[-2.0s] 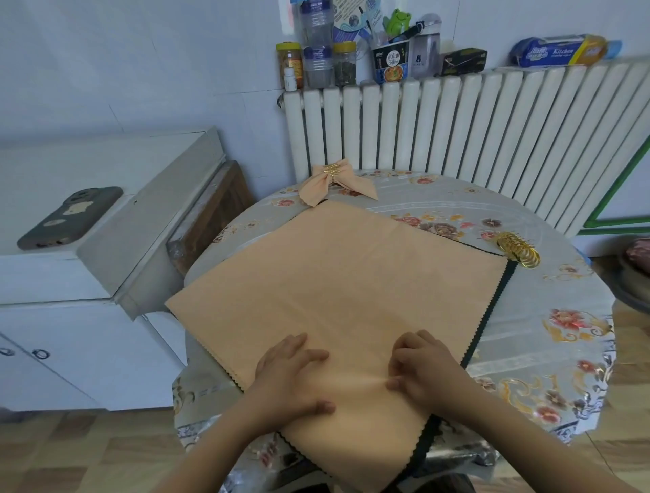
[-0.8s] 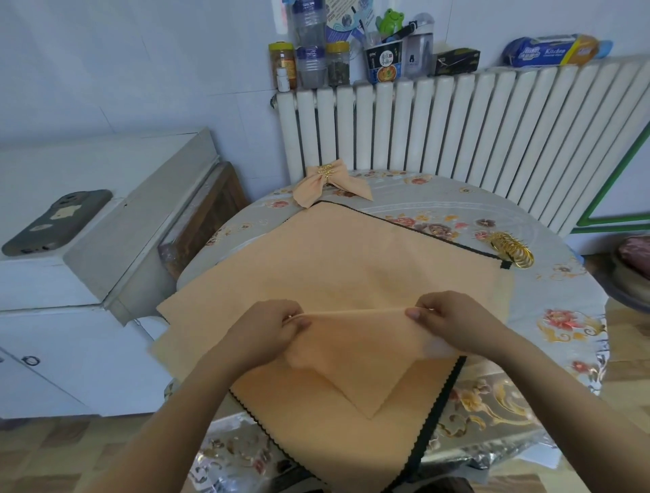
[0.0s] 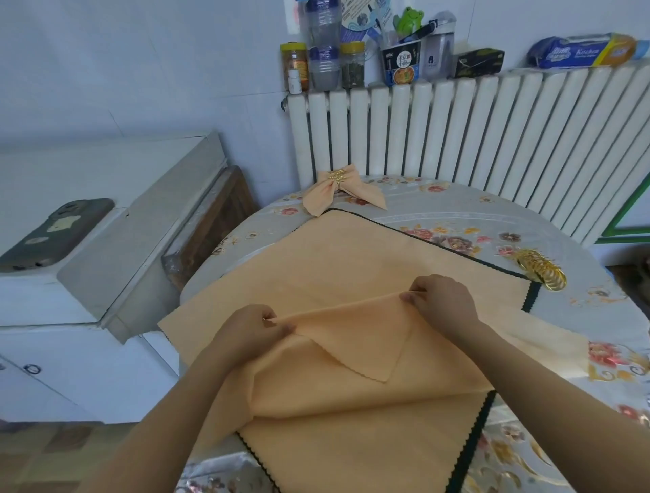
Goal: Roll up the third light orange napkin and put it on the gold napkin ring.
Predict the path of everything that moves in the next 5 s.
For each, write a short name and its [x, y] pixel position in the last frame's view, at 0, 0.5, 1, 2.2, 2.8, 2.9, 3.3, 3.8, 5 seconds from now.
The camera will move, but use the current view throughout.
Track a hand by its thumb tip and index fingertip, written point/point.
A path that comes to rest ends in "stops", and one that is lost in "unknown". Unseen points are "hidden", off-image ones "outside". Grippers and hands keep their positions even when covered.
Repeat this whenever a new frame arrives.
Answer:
light orange napkin: [361, 361] [341, 342] [321, 350] [318, 343] [335, 326] [336, 322] [342, 314] [342, 303] [341, 302]
left hand: [292, 320]/[274, 329] [255, 293]/[246, 308] [217, 331]/[222, 326] [228, 331]/[225, 323] [309, 269]/[299, 281] [305, 264]/[298, 277] [310, 256]/[308, 254] [324, 246]/[322, 240] [322, 246]/[325, 236]
right hand: [404, 286]/[409, 291] [398, 280]/[405, 284] [331, 327]/[334, 309] [336, 328]/[338, 327] [335, 243]/[345, 238] [346, 247]/[358, 237] [361, 245]/[364, 243] [350, 239]/[354, 244] [354, 241]/[353, 242]

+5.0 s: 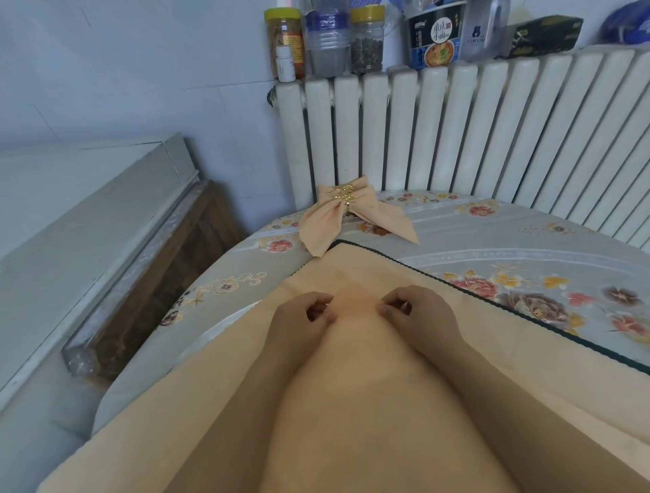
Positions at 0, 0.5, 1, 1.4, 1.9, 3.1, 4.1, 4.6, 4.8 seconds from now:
light orange napkin: [366, 412] [370, 419] [365, 426] [373, 446] [371, 447] [383, 485] outside outside outside
left hand: [331, 313]/[335, 296] [334, 316]/[340, 319] [363, 325]/[354, 318] [340, 353]/[356, 345] [359, 353]/[354, 332] [360, 394]/[353, 376] [368, 459]/[347, 421] outside outside
right hand: [380, 304]/[378, 303] [387, 310]/[377, 316] [363, 311]/[363, 307] [384, 348]/[375, 346] [371, 347]/[372, 318] [401, 380]/[398, 362] [418, 442]/[413, 403] outside outside

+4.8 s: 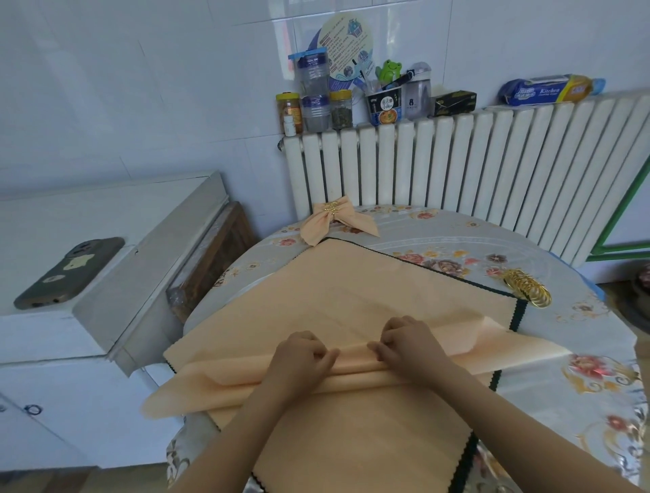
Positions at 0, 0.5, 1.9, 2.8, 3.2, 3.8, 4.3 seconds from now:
light orange napkin: [355, 366] [357, 371] [367, 372] [380, 376] [383, 379] [392, 379] [382, 379]
left hand: [335, 349]/[328, 356] [342, 362]/[341, 332] [296, 385]/[277, 361] [311, 425]/[305, 381] [319, 414]/[311, 373] [326, 404]/[329, 364] [330, 396]/[333, 358]
right hand: [369, 341]/[378, 348] [380, 364]/[363, 329] [309, 372]/[300, 357] [311, 392]/[320, 395] [317, 403]/[328, 406] [346, 392]/[358, 391] [358, 390]/[370, 394]

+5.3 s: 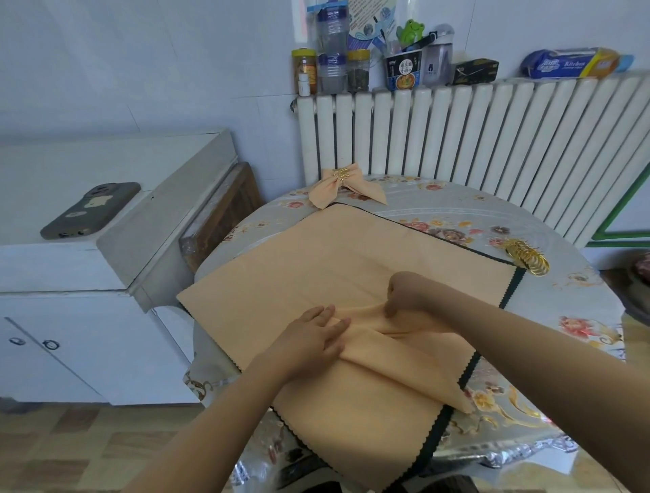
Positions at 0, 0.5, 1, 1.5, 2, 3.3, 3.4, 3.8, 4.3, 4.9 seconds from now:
light orange napkin: [381, 333] [352, 338] [343, 339] [350, 333] [352, 327] [355, 323] [355, 322] [357, 317] [365, 315] [367, 317]
left hand: [343, 339]/[350, 314] [337, 300]/[339, 320] [329, 325]/[323, 320] [354, 341]/[353, 312] [333, 330]/[344, 310] [354, 324]/[356, 300] [356, 324]/[355, 303] [350, 320]/[356, 306] [359, 314]/[366, 301] [358, 320]/[362, 307]
right hand: [385, 310]/[395, 300] [376, 308]/[366, 318] [351, 352]/[350, 324] [361, 339]/[351, 330] [382, 329]/[358, 321] [363, 321]/[355, 321] [360, 324]/[354, 323] [364, 317]/[357, 313] [367, 314]/[363, 314] [370, 316]/[375, 317]

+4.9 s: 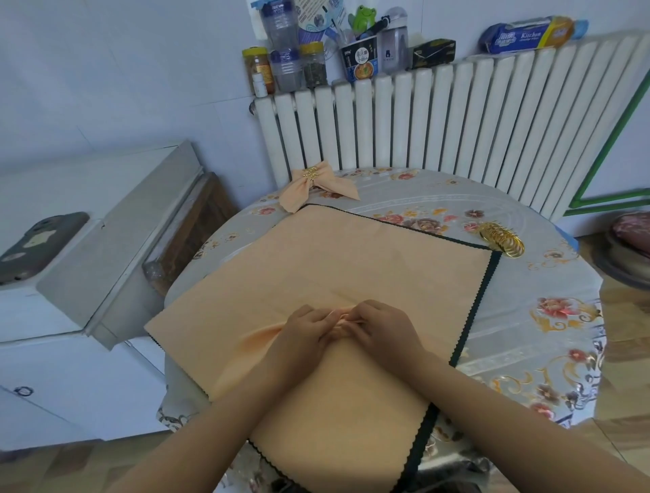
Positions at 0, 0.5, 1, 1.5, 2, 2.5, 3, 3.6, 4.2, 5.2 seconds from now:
light orange napkin: [343, 324] [371, 295] [395, 263] [387, 267] [362, 271] [352, 289] [364, 312] [361, 329] [357, 342] [377, 340]
gold leaf napkin ring: hidden hidden hidden [517, 253] [477, 274] [447, 291] [398, 307] [388, 323] [380, 335] [374, 333]
left hand: [335, 329]/[339, 314] [359, 294]/[367, 288] [390, 261]/[398, 253] [380, 266]/[385, 260] [353, 276]/[358, 265] [340, 291]/[351, 278] [362, 314]/[373, 304] [348, 329]/[364, 312] [367, 345]/[377, 327] [381, 348]/[379, 324]
right hand: [346, 324]/[352, 324] [407, 277]/[403, 277] [499, 246]/[529, 233] [501, 251]/[523, 243] [457, 288]/[474, 274] [431, 311]/[427, 275] [384, 325]/[389, 296] [379, 341]/[379, 323] [380, 353]/[368, 320] [386, 345]/[381, 306]

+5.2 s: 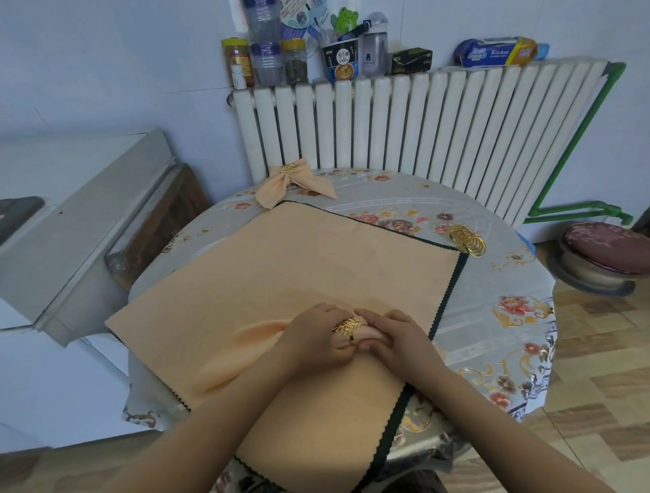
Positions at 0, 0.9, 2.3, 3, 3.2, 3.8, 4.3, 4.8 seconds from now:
light orange napkin: [350, 335] [314, 342] [307, 363] [326, 364] [325, 362] [331, 355] [323, 335] [300, 212]
gold leaf napkin ring: [347, 328] [317, 332] [307, 340] [319, 340] [319, 342] [333, 340] [323, 324] [299, 202]
left hand: [354, 343]/[353, 319] [299, 334]/[305, 318] [319, 350]/[307, 373] [328, 354]/[337, 317] [323, 353]/[338, 317] [326, 358]/[328, 309] [280, 313]/[287, 325] [270, 196]/[272, 199]
right hand: [359, 340]/[355, 302] [309, 346]/[310, 311] [320, 341]/[307, 315] [346, 380]/[346, 381] [340, 364]/[342, 351] [343, 311]/[365, 336] [358, 309]/[356, 325] [337, 197]/[334, 197]

